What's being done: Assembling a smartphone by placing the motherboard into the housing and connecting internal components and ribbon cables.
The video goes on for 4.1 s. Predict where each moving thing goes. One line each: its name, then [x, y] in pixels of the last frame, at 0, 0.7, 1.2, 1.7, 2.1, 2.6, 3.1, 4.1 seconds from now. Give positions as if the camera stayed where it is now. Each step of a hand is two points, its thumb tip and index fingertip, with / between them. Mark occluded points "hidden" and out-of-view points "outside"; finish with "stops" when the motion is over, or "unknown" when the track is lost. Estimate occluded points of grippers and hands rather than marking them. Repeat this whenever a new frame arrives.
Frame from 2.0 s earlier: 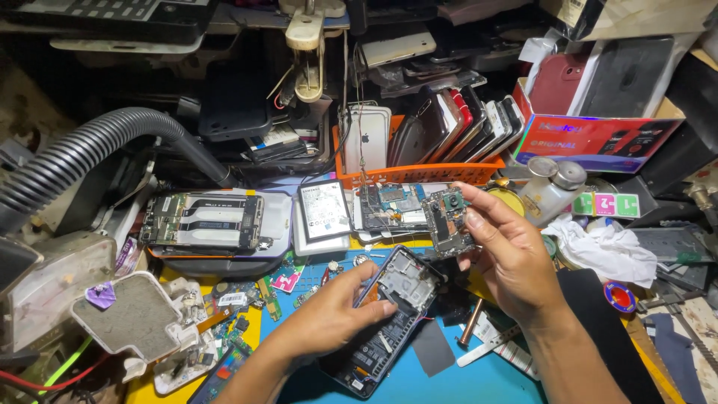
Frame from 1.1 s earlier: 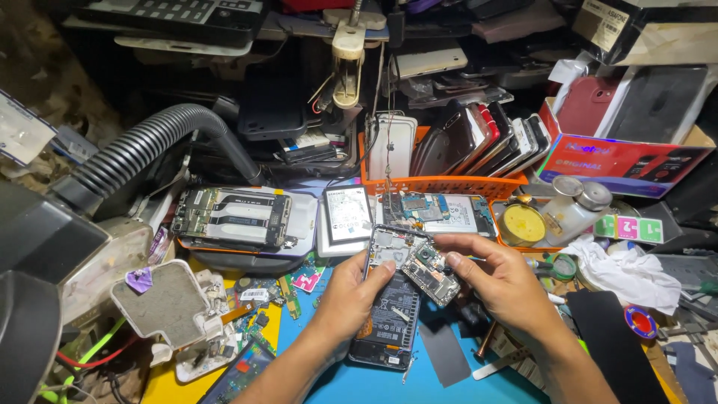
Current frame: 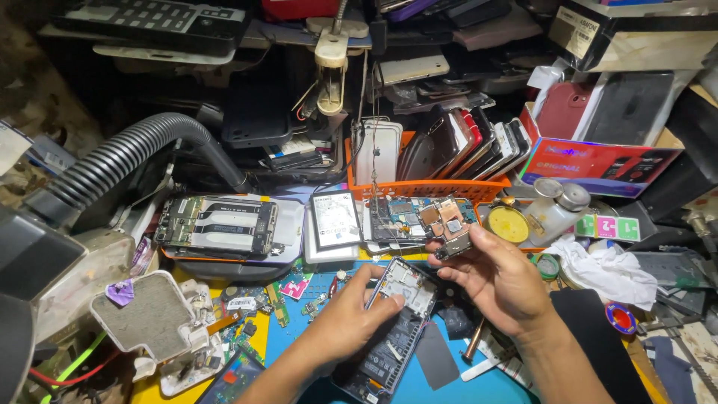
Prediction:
smartphone motherboard: [447, 228] [440, 233] [413, 247] [412, 252] [416, 249] [408, 274] [407, 274] [395, 274]
open phone housing with battery: [389, 331] [399, 340] [388, 348] stops
left hand: [400, 297]/[390, 279] [407, 328]/[387, 299] unknown
right hand: [474, 231]/[444, 230] [461, 232]/[434, 227] [418, 270]/[411, 248] [413, 279]/[405, 239] [417, 275]/[418, 253] [422, 266]/[421, 251] [421, 268]/[419, 252] [414, 280]/[413, 270]

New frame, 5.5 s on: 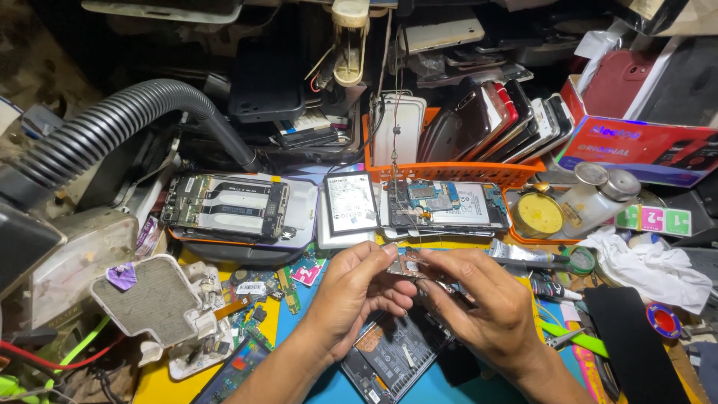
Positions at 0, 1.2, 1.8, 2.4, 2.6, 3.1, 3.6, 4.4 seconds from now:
smartphone motherboard: [408, 264] [423, 254] [427, 260] [428, 263] [427, 261] [423, 260] [417, 251] [446, 259]
left hand: [396, 248]/[391, 270] [413, 270]/[409, 261] [411, 264]/[398, 269] [411, 264]/[401, 276] [415, 268]/[398, 280] [411, 264]/[399, 284] [395, 247]/[399, 269] [410, 258]/[407, 282]
right hand: [426, 280]/[425, 256] [440, 270]/[448, 252] [433, 277]/[417, 262] [434, 279]/[418, 274] [431, 272]/[416, 267] [429, 272]/[414, 266] [439, 278]/[441, 212] [459, 269]/[439, 237]

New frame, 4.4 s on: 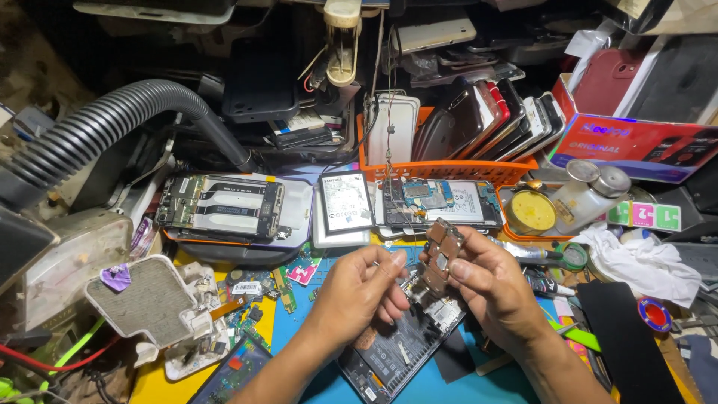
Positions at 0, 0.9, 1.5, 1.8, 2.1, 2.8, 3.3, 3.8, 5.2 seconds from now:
smartphone motherboard: [440, 257] [459, 238] [467, 225] [466, 224] [473, 219] [472, 221] [457, 218] [418, 244] [408, 238]
open phone housing with battery: [401, 341] [415, 335] [421, 331] [421, 316] [418, 307] [405, 299] [398, 299] stops
left hand: [404, 256]/[402, 280] [438, 349]/[382, 295] [424, 323]/[390, 318] [415, 304]/[399, 303] [414, 295]/[407, 284] [407, 261]/[411, 262] [402, 256]/[403, 267] [405, 256]/[395, 270] [405, 259]/[409, 254]
right hand: [453, 267]/[433, 235] [474, 242]/[451, 220] [482, 228]/[461, 210] [482, 229]/[463, 211] [494, 225]/[465, 205] [502, 219]/[462, 203] [483, 230]/[450, 225] [449, 261]/[438, 233] [433, 261]/[437, 258]

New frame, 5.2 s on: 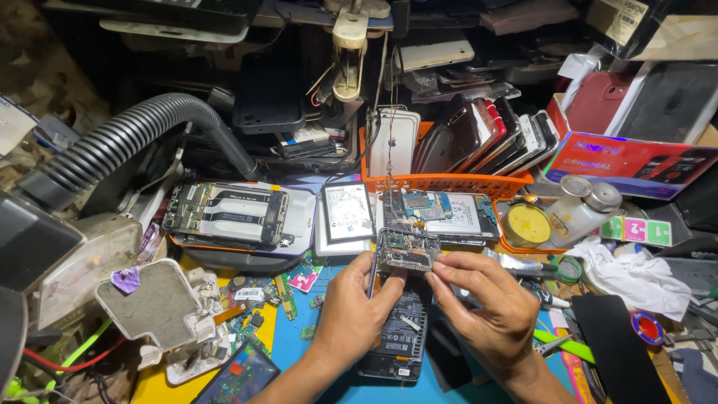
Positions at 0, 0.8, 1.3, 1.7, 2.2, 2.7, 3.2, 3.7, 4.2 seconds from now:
smartphone motherboard: [407, 250] [400, 251] [397, 251] [399, 251] [396, 250] [395, 249] [401, 252] [392, 244] [385, 241]
open phone housing with battery: [398, 309] [395, 309] [393, 309] [395, 308] [390, 307] [389, 304] [394, 306] [388, 299] [385, 296]
metal tweezers: [499, 372] [499, 372] [499, 372] [499, 372] [499, 372] [499, 372] [511, 356] [503, 252] [497, 274]
left hand: [404, 271]/[408, 267] [396, 270]/[405, 259] [394, 266]/[402, 258] [395, 271]/[400, 266] [392, 268]/[392, 262] [392, 269]/[395, 258] [397, 270]/[373, 242] [387, 262]/[395, 245] [382, 258]/[387, 245]
right hand: [431, 274]/[436, 271] [423, 276]/[426, 259] [436, 273]/[431, 263] [423, 274]/[424, 269] [448, 260]/[447, 247] [532, 322]/[508, 311] [514, 361]/[512, 355] [500, 251]/[498, 237] [505, 268]/[517, 264]

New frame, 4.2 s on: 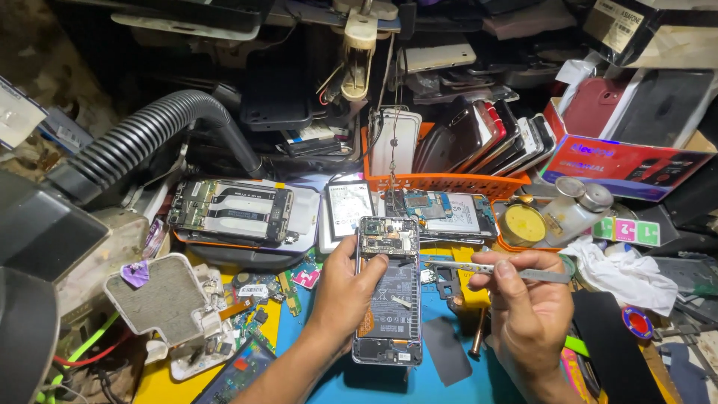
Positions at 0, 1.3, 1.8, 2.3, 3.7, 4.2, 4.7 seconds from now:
smartphone motherboard: [388, 238] [406, 243] [405, 243] [411, 246] [411, 244] [445, 280] [452, 293]
open phone housing with battery: [388, 292] [400, 300] [404, 300] [410, 302] [402, 299] [427, 326] [428, 338]
metal tweezers: [497, 270] [488, 270] [486, 288] [487, 285] [504, 275] [518, 281] [516, 288]
left hand: [385, 255]/[389, 242] [384, 249]/[406, 240] [382, 252]/[392, 237] [384, 253]/[400, 236] [380, 254]/[375, 234] [419, 284]/[436, 270] [428, 290]/[443, 286]
right hand: [504, 265]/[515, 261] [498, 265]/[505, 260] [484, 283]/[497, 283] [480, 280]/[490, 278] [525, 265]/[528, 256] [471, 276]/[470, 268] [469, 279]/[462, 270]

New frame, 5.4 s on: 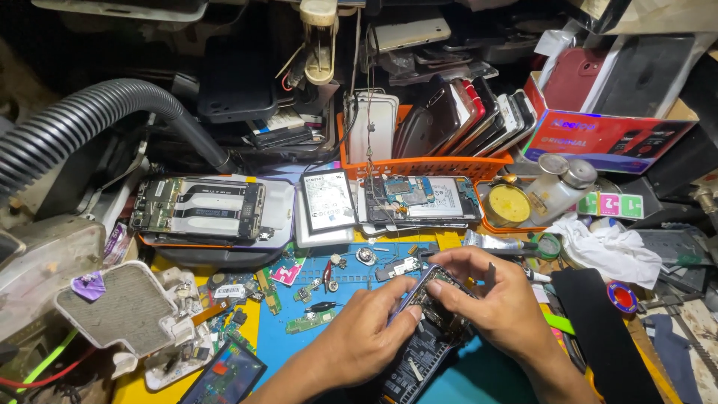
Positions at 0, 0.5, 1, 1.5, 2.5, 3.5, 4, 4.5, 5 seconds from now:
smartphone motherboard: [441, 299] [442, 298] [428, 271] [428, 272] [435, 280] [395, 241] [388, 233] [395, 234] [390, 232]
open phone housing with battery: [415, 341] [416, 342] [404, 320] [405, 320] [411, 326] [392, 299] [387, 292] stops
metal tweezers: [490, 273] [488, 275] [507, 269] [504, 271] [493, 276] [528, 288] [486, 273] [479, 264] [504, 267]
left hand: [417, 308]/[421, 299] [417, 308]/[417, 312] [401, 281]/[411, 265] [404, 281]/[420, 271] [407, 288]/[425, 279] [374, 251]/[363, 239] [365, 243]/[386, 246] [370, 246]/[389, 250] [365, 243]/[381, 256]
right hand: [432, 288]/[432, 263] [430, 285]/[434, 267] [455, 269]/[448, 258] [451, 267]/[445, 261] [433, 286]/[431, 251] [572, 265]/[525, 237] [474, 261]/[480, 269] [481, 252]/[480, 254] [501, 253]/[505, 256]

